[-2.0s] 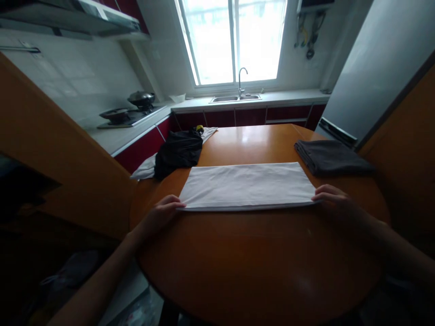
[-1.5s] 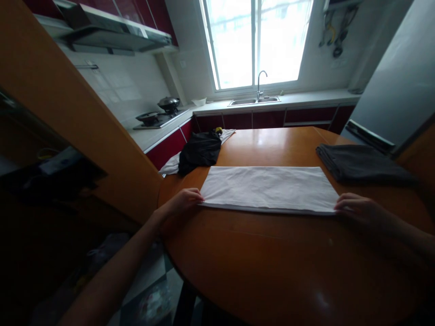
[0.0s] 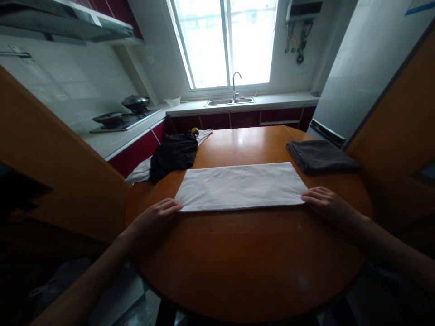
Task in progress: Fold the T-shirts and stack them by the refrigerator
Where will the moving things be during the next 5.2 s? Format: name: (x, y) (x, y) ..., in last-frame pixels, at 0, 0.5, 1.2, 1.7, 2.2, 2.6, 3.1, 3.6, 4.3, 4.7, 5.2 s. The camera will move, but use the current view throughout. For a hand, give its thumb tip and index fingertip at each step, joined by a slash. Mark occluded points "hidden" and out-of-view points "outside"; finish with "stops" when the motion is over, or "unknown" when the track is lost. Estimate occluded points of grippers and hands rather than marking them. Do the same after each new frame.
white T-shirt: (240, 187) (245, 187) (238, 197) stops
left hand: (174, 213)/(185, 212) (152, 189)/(155, 183) (185, 178)/(184, 178) (220, 180)/(220, 170) (234, 184)/(232, 174) (238, 188)/(238, 178) (237, 187)/(237, 177) (247, 197)/(250, 185) (246, 196)/(249, 184) (250, 198)/(250, 185) (208, 184)/(204, 176)
right hand: (309, 203)/(301, 203) (330, 177)/(327, 174) (282, 166)/(282, 166) (256, 172)/(255, 164) (240, 187)/(240, 175) (243, 185)/(245, 173) (270, 172)/(275, 162) (251, 193)/(251, 181) (291, 180)/(296, 171) (259, 182)/(261, 172) (260, 182)/(262, 172)

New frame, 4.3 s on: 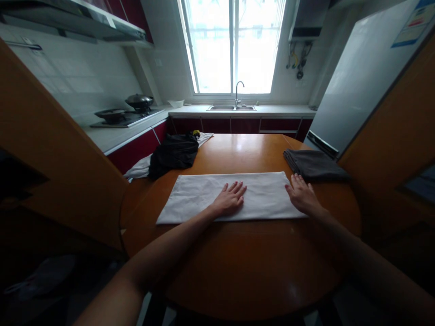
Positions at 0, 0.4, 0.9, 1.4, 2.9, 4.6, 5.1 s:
left hand: (243, 198)/(247, 187) (247, 200)/(248, 188) (207, 184)/(203, 176) (199, 195)/(197, 183) (246, 185)/(241, 175) (237, 184)/(237, 175) (235, 195)/(233, 184)
right hand: (287, 185)/(292, 177) (256, 185)/(259, 176) (257, 185)/(260, 176) (256, 185)/(259, 176) (284, 185)/(292, 188) unknown

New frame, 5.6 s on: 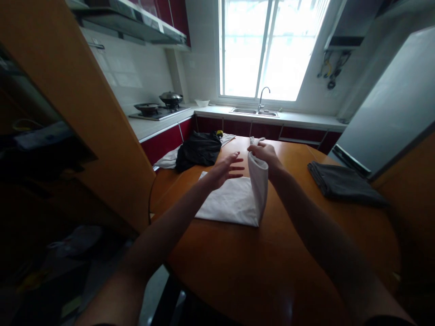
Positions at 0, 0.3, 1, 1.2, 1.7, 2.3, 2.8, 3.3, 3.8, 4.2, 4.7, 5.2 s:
white T-shirt: (241, 195) (229, 201) (221, 196) (222, 195) (223, 195) (223, 196) (243, 199) stops
left hand: (238, 155)/(241, 153) (218, 165)/(216, 161) (210, 182)/(208, 171) (206, 185)/(205, 173) (200, 188)/(205, 176) (201, 191)/(205, 180) (214, 193)/(213, 186) (215, 187)/(215, 182) (208, 177)/(211, 174) (237, 194)/(234, 182) (234, 193)/(233, 181) (250, 185)/(250, 177)
right hand: (248, 150)/(249, 150) (212, 173)/(211, 170) (241, 219)/(238, 198) (244, 225)/(237, 207) (244, 223)/(236, 209) (255, 218)/(239, 209) (278, 208)/(262, 199) (242, 237)/(231, 230) (240, 238)/(231, 231) (245, 215)/(237, 208) (241, 179)/(243, 171) (261, 185)/(263, 176)

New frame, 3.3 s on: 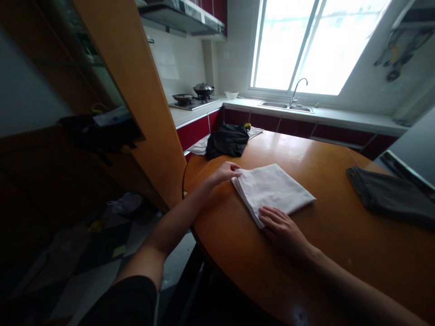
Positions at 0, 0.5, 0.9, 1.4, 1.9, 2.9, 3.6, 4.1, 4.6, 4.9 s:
left hand: (241, 176)/(242, 171) (235, 166)/(238, 163) (262, 186)/(260, 175) (260, 185)/(258, 174) (276, 180)/(276, 172) (268, 177)/(269, 171) (291, 219)/(295, 198) (268, 223)/(286, 211) (297, 223)/(301, 207) (291, 229)/(304, 217)
right hand: (266, 227)/(255, 219) (263, 227)/(255, 219) (272, 207)/(263, 200) (267, 172)/(270, 165) (288, 181)/(290, 173) (261, 211)/(256, 204) (299, 189)/(294, 188) (290, 217)/(296, 220) (292, 181)/(289, 181) (301, 190)/(299, 190)

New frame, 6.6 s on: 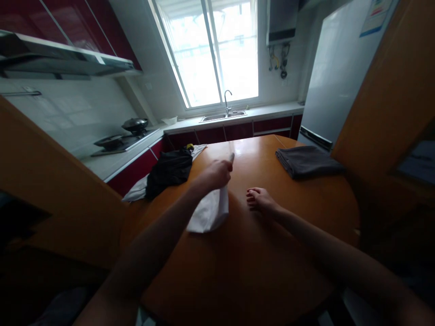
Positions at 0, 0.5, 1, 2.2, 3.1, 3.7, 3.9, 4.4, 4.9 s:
white T-shirt: (212, 201) (222, 164) (260, 161) (308, 152) (305, 156) (302, 158) (307, 158) stops
left hand: (230, 179)/(236, 178) (218, 127)/(223, 125) (239, 139)/(244, 136) (289, 154)/(282, 147) (290, 156)/(282, 148) (285, 155)/(281, 149) (286, 149)/(285, 143) (300, 153)/(296, 148) (299, 154)/(295, 147)
right hand: (252, 190)/(249, 192) (238, 180)/(227, 182) (290, 164)/(278, 166) (323, 140)/(319, 140) (312, 143)/(314, 137) (305, 145)/(307, 142) (311, 144)/(313, 139) (315, 152)/(318, 148) (306, 143)/(310, 138)

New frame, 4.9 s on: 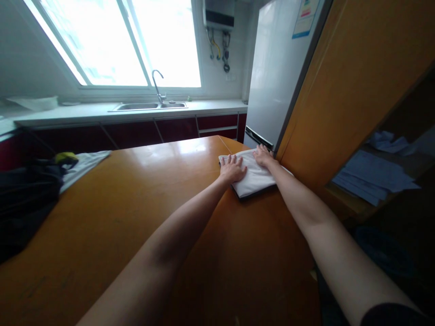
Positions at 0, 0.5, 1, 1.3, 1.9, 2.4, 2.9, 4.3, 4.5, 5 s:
plain black T-shirt: (26, 201) (26, 201) (26, 201) (26, 201) (26, 201) (26, 201) outside (35, 252) (79, 233) (91, 230)
left hand: (247, 166)/(242, 157) (218, 160)/(218, 155) (159, 205)/(162, 193) (138, 235)/(141, 217) (142, 242)/(145, 224) (50, 241)/(43, 225) (33, 248)/(44, 236) (116, 242)/(129, 231) (99, 236)/(112, 223) (113, 237)/(118, 222)
right hand: (253, 151)/(257, 145) (238, 186)/(237, 170) (192, 213)/(197, 192) (158, 220)/(166, 200) (161, 225)/(166, 210) (162, 224)/(167, 210) (163, 224)/(167, 210) (165, 212)/(173, 216) (178, 203)/(184, 198) (143, 234)/(148, 221)

